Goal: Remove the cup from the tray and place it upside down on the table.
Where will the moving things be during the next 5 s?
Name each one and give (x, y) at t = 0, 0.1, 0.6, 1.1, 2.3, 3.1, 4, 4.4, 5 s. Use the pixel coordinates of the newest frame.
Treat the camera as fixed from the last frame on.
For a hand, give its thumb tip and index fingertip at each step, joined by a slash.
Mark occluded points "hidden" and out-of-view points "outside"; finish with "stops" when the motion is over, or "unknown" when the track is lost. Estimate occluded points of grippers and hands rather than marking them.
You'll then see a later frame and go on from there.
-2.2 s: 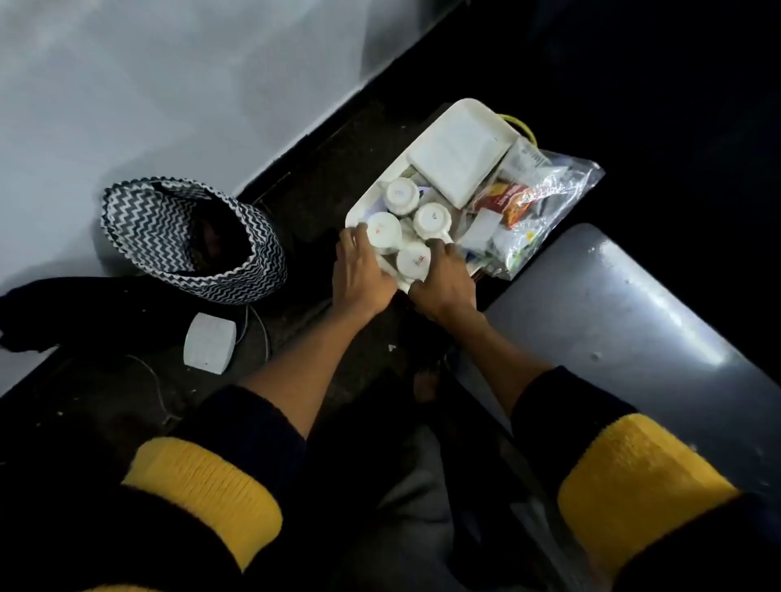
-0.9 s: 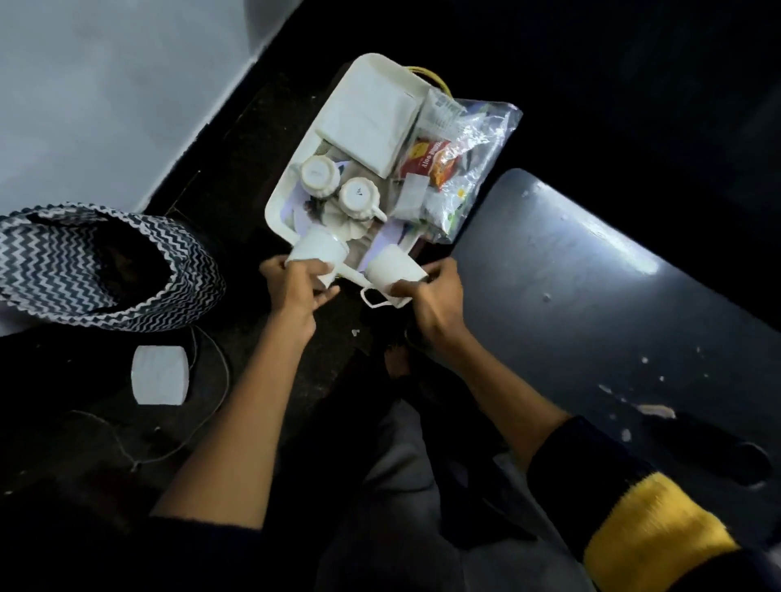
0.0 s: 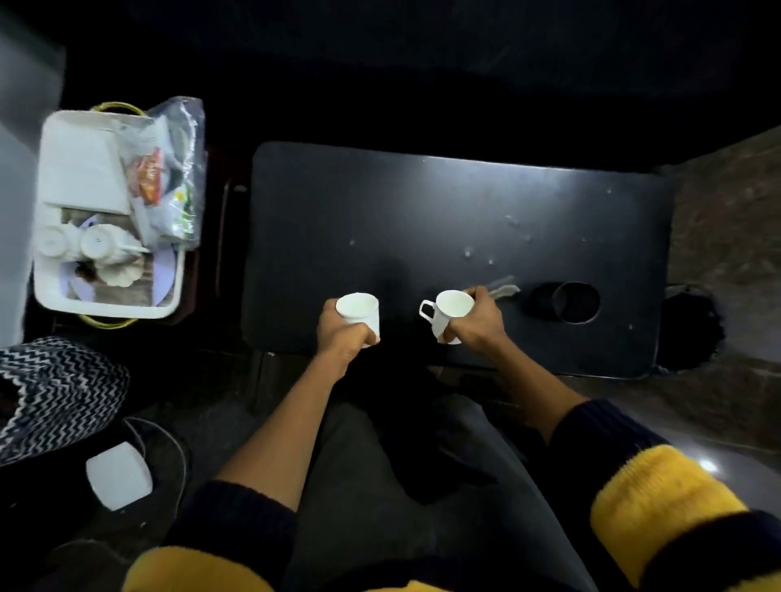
plain white mug: (359, 316) (377, 318) (386, 300) (382, 289) (395, 294) (391, 291) stops
plain white mug: (451, 314) (463, 313) (441, 302) (431, 296) (439, 295) stops
left hand: (377, 337)/(354, 306) (396, 341)/(368, 307) (407, 319)/(372, 291) (401, 310)/(371, 280) (395, 314)/(380, 268) (394, 318)/(377, 275) (389, 324)/(374, 271) (390, 324)/(375, 272) (384, 327)/(355, 276)
right hand: (439, 335)/(461, 300) (452, 336)/(472, 296) (441, 327)/(448, 289) (447, 315)/(423, 286) (428, 311)/(456, 280) (431, 312)/(451, 273) (430, 323)/(454, 276) stops

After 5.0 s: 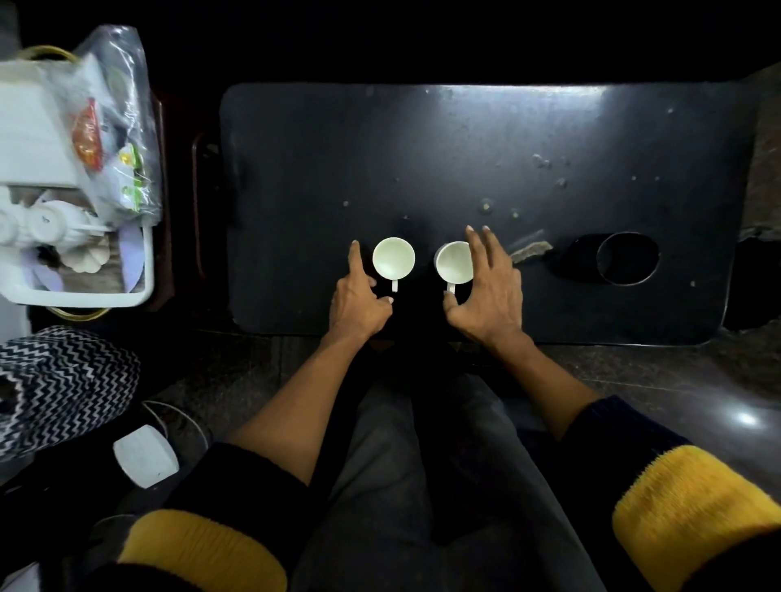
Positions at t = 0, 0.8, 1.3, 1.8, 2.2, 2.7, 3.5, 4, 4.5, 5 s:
white teacup with gold pattern: (10, 226) (10, 226) (10, 226) (14, 218) outside (87, 212) (384, 196) (390, 204) (393, 212) (395, 211)
white teacup with gold pattern: (55, 223) (55, 223) (55, 223) (50, 224) (20, 208) (171, 169) (496, 181) (477, 201) (456, 212) (457, 211)
left hand: (389, 302)/(351, 243) (145, 264)/(119, 225) (21, 278)/outside (36, 237)/(11, 204) outside (59, 205)/(90, 205) (408, 207)/(370, 185) (409, 223)/(381, 193) (410, 233)/(382, 198) (411, 231)/(387, 195)
right hand: (444, 295)/(472, 229) (149, 256)/(140, 206) (50, 258)/(45, 213) (76, 253)/(32, 207) outside/(11, 181) (146, 185)/(189, 155) (476, 194)/(500, 160) (455, 201)/(498, 181) (429, 212)/(470, 192) (439, 209)/(465, 194)

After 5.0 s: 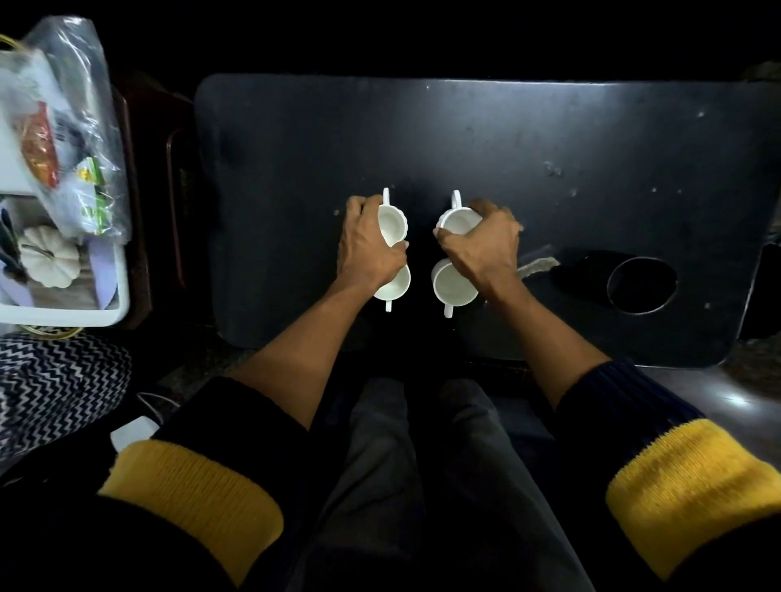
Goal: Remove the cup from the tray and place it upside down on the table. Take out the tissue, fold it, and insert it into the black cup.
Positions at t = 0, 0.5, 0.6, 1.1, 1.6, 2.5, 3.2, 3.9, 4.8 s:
white paper tissue: (12, 156) (12, 156) (12, 156) (12, 156) (12, 156) (12, 156) (12, 156) (12, 156) outside
left hand: (407, 247)/(381, 207) (413, 246)/(386, 208) (413, 245)/(387, 208) (412, 247)/(389, 207) (414, 248)/(388, 206) (329, 266)/(306, 239) (65, 265)/(44, 240) outside outside
right hand: (438, 227)/(468, 208) (438, 220)/(465, 218) (439, 220)/(466, 217) (440, 222)/(467, 217) (439, 222)/(467, 216) (371, 260)/(373, 222) (53, 237)/(61, 188) outside outside

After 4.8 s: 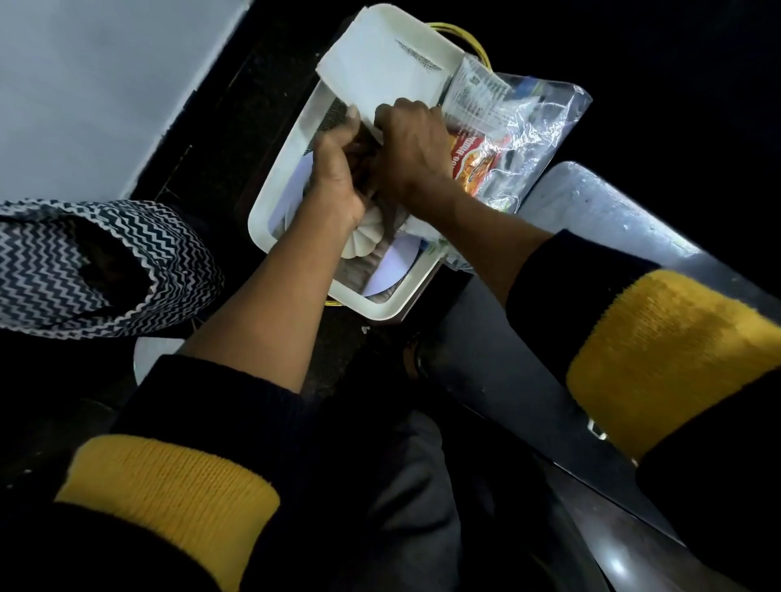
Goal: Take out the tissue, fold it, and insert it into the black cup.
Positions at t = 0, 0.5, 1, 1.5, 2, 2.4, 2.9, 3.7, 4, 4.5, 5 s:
white paper tissue: (378, 71) (361, 124) (585, 256) outside outside outside outside outside outside outside outside
left hand: (358, 121)/(386, 136) (366, 161)/(384, 158) (613, 288)/(618, 267) outside outside outside outside outside outside outside outside
right hand: (379, 138)/(383, 134) (409, 205)/(420, 167) (670, 281)/(670, 271) outside outside outside outside outside outside outside outside

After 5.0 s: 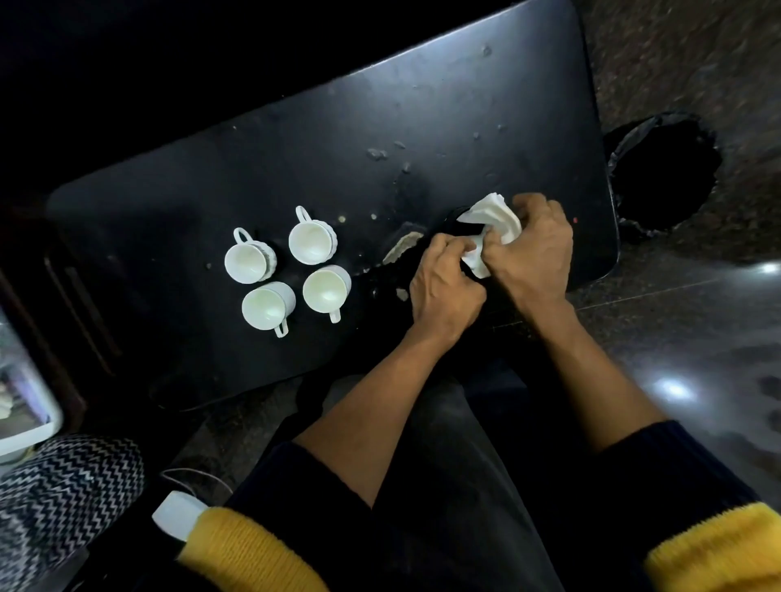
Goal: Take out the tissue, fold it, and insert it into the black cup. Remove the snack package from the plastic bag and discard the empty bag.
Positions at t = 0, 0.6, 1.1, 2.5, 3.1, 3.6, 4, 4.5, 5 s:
white paper tissue: (491, 229) (489, 233) (488, 234) (382, 214) stops
black cup: (459, 237) (458, 240) (457, 241) (368, 229) stops
left hand: (467, 277)/(472, 251) (459, 275)/(470, 248) (453, 258)/(445, 237) (371, 265)/(350, 236) (337, 283)/(340, 253) (188, 310)/(195, 300) (2, 378)/outside outside outside
right hand: (491, 229)/(513, 204) (493, 240)/(520, 206) (501, 249)/(500, 234) (388, 230)/(401, 215) (356, 231)/(374, 191) (184, 311)/(180, 285) outside outside outside

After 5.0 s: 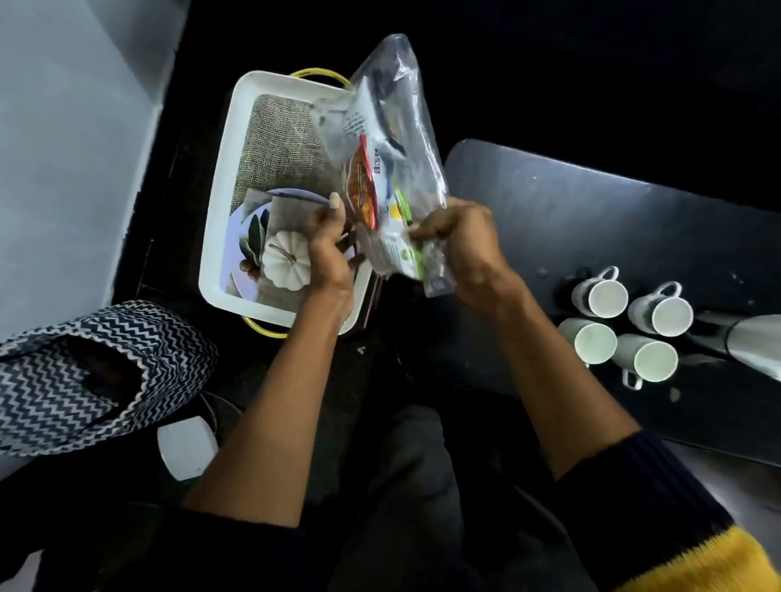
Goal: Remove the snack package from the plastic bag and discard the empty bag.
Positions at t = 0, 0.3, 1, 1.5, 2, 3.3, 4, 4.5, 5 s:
clear zip plastic bag: (390, 171) (457, 247) (487, 277) (477, 274) (503, 259) (510, 231) (478, 229) (451, 231) (444, 226)
red snack packet: (361, 186) (443, 243) (466, 277) (466, 274) (507, 275) (555, 276) (559, 271) (604, 287) (604, 287)
green and white snack packet: (400, 238) (459, 309) (458, 325) (453, 319) (475, 306) (505, 287) (510, 286) (520, 283) (531, 291)
white printed snack packet: (356, 124) (445, 182) (464, 227) (458, 225) (508, 219) (551, 233) (534, 228) (539, 217) (545, 204)
left hand: (335, 204)/(352, 214) (421, 239)/(426, 235) (425, 270)/(414, 275) (406, 268)/(417, 276) (493, 261)/(478, 269) (520, 232)/(505, 241) unknown
right hand: (413, 242)/(417, 233) (502, 255)/(476, 245) (554, 267)/(573, 279) (546, 271)/(532, 265) (535, 276)/(528, 266) (562, 256)/(564, 255) (570, 244)/(585, 259) (536, 239)/(531, 249) (543, 219)/(545, 224)

